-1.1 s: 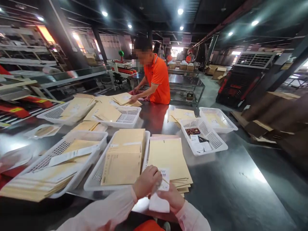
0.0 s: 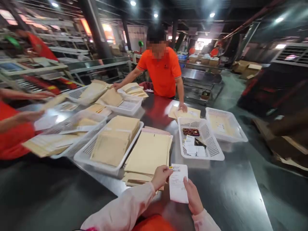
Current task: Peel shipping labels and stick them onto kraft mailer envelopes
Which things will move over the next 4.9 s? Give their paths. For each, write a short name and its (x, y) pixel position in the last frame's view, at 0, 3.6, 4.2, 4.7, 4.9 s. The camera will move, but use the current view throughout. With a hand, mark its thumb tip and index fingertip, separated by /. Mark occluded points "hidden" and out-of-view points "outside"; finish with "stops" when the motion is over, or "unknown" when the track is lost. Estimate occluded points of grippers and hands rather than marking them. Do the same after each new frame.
strip of shipping labels: (179, 183) hidden (166, 213) (146, 209) (140, 209)
white basket with dark packets and slips: (199, 139) (186, 129) (185, 124) stops
left hand: (176, 170)/(171, 174) (191, 149)/(188, 147) (169, 195)/(168, 191) (133, 195)/(137, 190) (124, 196)/(129, 192)

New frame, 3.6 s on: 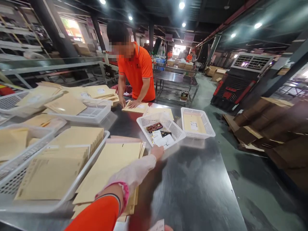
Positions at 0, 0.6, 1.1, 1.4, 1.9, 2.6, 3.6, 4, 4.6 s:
strip of shipping labels: hidden outside outside outside outside outside (97, 218) outside outside
left hand: (165, 151)/(162, 150) (122, 225)/(122, 220) outside outside outside outside (90, 217)/(95, 208) outside (100, 201)/(106, 195)

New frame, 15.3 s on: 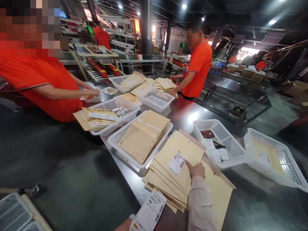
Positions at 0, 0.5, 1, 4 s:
strip of shipping labels: (150, 212) (164, 218) (173, 225) (149, 218)
kraft mailer envelope: (180, 160) (220, 209) (232, 227) hidden
white shipping label: (177, 163) (218, 221) outside hidden
left hand: outside/(150, 226) outside/(168, 228) (182, 213)/(179, 207) (162, 191)/(161, 193)
right hand: (185, 158)/(197, 158) (235, 210)/(240, 216) (184, 216)/(184, 216) (159, 190)/(160, 185)

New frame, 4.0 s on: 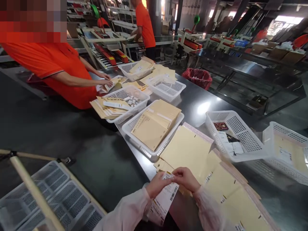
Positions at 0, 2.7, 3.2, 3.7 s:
strip of shipping labels: (163, 200) (188, 219) (180, 203) (175, 195)
left hand: (174, 179)/(172, 180) (194, 215)/(188, 210) (186, 189)/(182, 190) (179, 201)/(180, 197)
right hand: (172, 177)/(172, 173) (193, 230)/(192, 197) (187, 189)/(185, 187) (186, 150)/(187, 149)

